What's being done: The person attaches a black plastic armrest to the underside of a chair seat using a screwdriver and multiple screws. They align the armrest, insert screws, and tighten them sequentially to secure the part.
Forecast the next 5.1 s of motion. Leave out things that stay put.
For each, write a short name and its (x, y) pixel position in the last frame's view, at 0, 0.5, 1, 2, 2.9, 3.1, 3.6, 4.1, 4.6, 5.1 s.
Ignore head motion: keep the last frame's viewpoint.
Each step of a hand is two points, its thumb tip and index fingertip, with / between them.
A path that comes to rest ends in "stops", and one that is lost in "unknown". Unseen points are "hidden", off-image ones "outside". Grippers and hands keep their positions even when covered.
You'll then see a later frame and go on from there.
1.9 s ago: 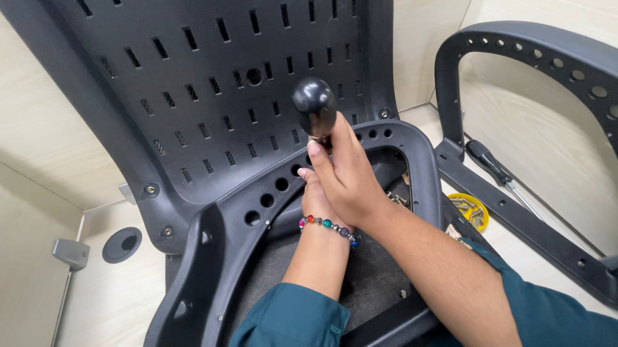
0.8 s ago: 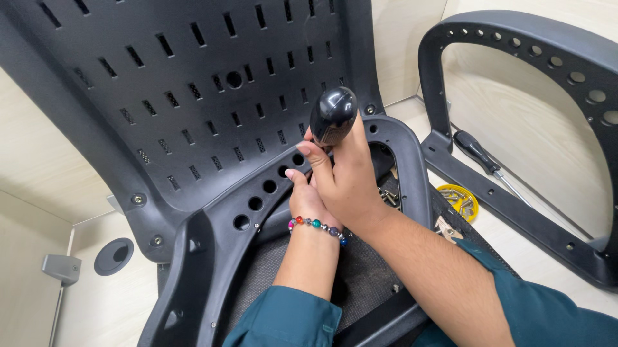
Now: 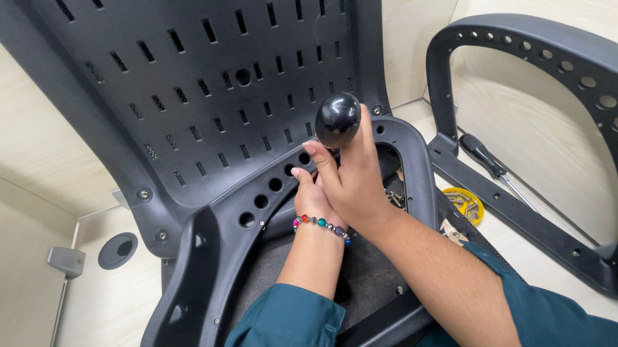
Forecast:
black-handled screwdriver: (337, 127) (325, 142) (312, 128) (330, 115) (349, 179) (361, 181) (394, 219) (360, 244) (368, 249) (368, 249)
left hand: (294, 168)/(332, 147) (297, 158)/(331, 151) (295, 168)/(335, 154) (314, 158)/(335, 158) (320, 161)/(328, 165) (315, 156)/(329, 164) (320, 153)/(332, 160) (320, 154)/(331, 161) (320, 158)/(331, 163) (310, 164)/(324, 161)
right hand: (307, 144)/(321, 138) (305, 158)/(311, 135) (304, 149)/(313, 124) (311, 143)/(325, 123) (352, 189)/(359, 181) (362, 197)/(362, 183) (384, 241)/(392, 219) (349, 264)/(345, 247) (352, 211)/(354, 196) (326, 155)/(336, 148)

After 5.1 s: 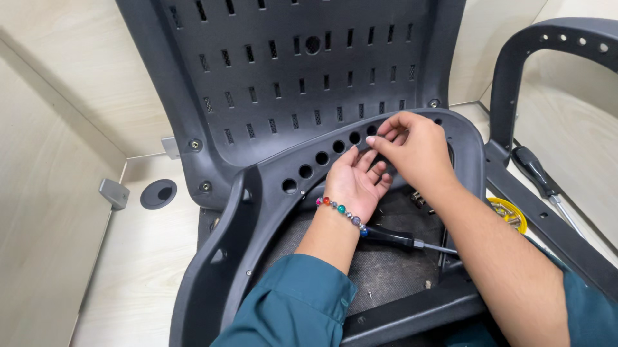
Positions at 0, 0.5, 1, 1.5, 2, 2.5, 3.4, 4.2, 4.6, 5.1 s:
black-handled screwdriver: (401, 239) (401, 239) (401, 239) (401, 239) (379, 244) (367, 209) (323, 163) (295, 178) (320, 171) (302, 175)
black perforated plastic armrest: (339, 152) (336, 157) (323, 164) (323, 164) (323, 164) (323, 164) (297, 194) (285, 185) (289, 190) (278, 194)
small silver screw: (303, 192) (303, 192) (303, 192) (303, 192) (303, 192) (303, 192) (303, 192) (293, 206) stops
left hand: (353, 149)/(368, 149) (356, 151)/(376, 146) (314, 179)/(332, 173) (304, 195)/(318, 189) (282, 215)/(288, 217) (252, 219)/(268, 221) (268, 214)/(279, 222) stops
right hand: (373, 142)/(384, 136) (373, 146)/(376, 141) (386, 198)/(386, 198) (375, 227)/(372, 217) (371, 244)/(376, 223) (362, 237)/(369, 220) (294, 185)/(301, 168) (277, 206)/(274, 187) (284, 191)/(292, 183) (281, 218)/(275, 202)

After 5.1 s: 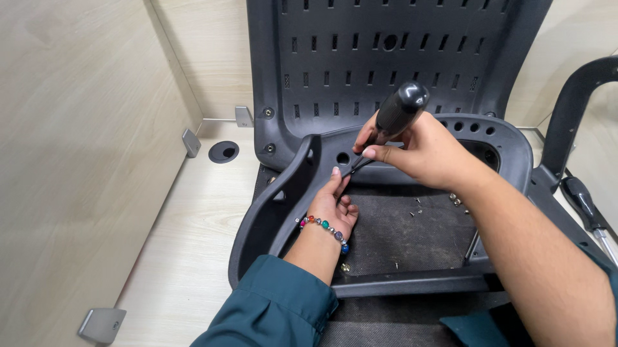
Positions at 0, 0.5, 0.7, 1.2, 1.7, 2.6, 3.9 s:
black-handled screwdriver: (388, 125) (415, 116) (414, 116) (409, 118) (383, 125) (380, 110) (384, 106)
black perforated plastic armrest: (355, 145) (370, 140) (370, 140) (370, 139) (362, 136) (412, 121) (412, 121)
left hand: (335, 168)/(343, 177) (353, 185)/(352, 191) (342, 176)/(339, 171) (351, 175)/(352, 151) (352, 169)/(348, 155) (369, 146)/(369, 135) (387, 129)/(387, 86)
right hand: (366, 155)/(363, 142) (393, 131)/(401, 110) (395, 133)/(403, 114) (386, 136)/(394, 119) (358, 147)/(379, 129) (377, 134)/(368, 117) (375, 132)/(370, 99)

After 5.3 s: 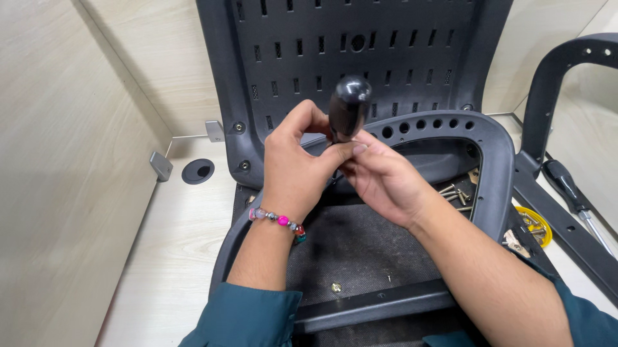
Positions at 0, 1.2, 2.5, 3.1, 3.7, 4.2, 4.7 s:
black-handled screwdriver: (346, 120) (365, 125) (370, 122) (413, 118) (414, 117) (422, 118) (424, 119)
left hand: (362, 147)/(336, 133) (377, 154)/(378, 103) (372, 153)/(345, 123) (342, 183)/(338, 172) (344, 174)/(338, 174) (352, 175)/(347, 174) (379, 218)/(375, 218)
right hand: (356, 144)/(331, 129) (361, 141)/(341, 143) (371, 135)/(347, 134) (416, 114)/(389, 144) (416, 118)/(390, 145) (428, 116)/(399, 145) (440, 115)/(410, 152)

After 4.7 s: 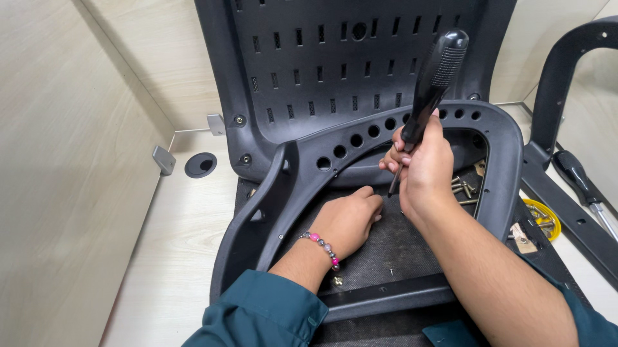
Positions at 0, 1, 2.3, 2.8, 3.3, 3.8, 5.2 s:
black-handled screwdriver: (421, 114) (395, 123) (300, 134) (280, 142) (235, 177) (239, 196) (218, 206)
black perforated plastic armrest: (374, 138) (374, 138) (350, 137) (348, 139) stops
left hand: (377, 214)/(372, 214) (295, 224)/(313, 228) (273, 207)/(282, 194) (258, 201)/(284, 195) (261, 205)/(285, 194) (261, 193)/(276, 185) (261, 191)/(284, 186)
right hand: (438, 109)/(406, 147) (391, 132)/(376, 136) (288, 158)/(291, 134) (275, 170)/(268, 145) (253, 208)/(238, 184) (247, 209)/(247, 187) (233, 207)/(233, 200)

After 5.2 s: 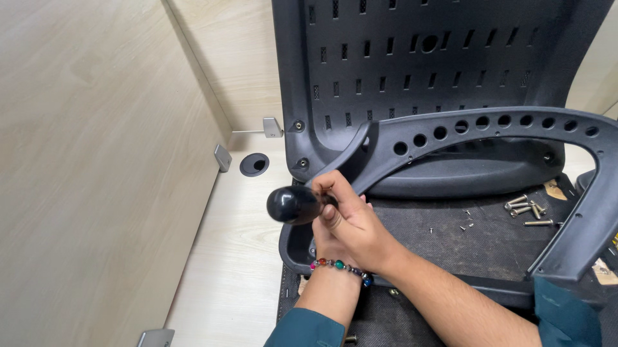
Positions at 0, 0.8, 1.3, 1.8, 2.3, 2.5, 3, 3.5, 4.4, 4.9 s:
black-handled screwdriver: (301, 205) (289, 207) (302, 183) (321, 163) (346, 147) (349, 144) (343, 149) (357, 144) (385, 145) (382, 161)
black perforated plastic armrest: (420, 148) (420, 150) (420, 149) (416, 150) (415, 148) (415, 149) (417, 149) (418, 149) (445, 137) (457, 139)
left hand: (321, 194)/(343, 190) (318, 198)/(342, 191) (325, 207)/(341, 201) stops
right hand: (320, 207)/(311, 200) (311, 206)/(299, 202) (320, 172)/(306, 196) (337, 168)/(315, 174) (369, 142)/(335, 172) (361, 147)/(335, 170) (352, 143)/(337, 182) (377, 143)/(345, 161) (372, 157)/(370, 151) (359, 177)/(367, 168)

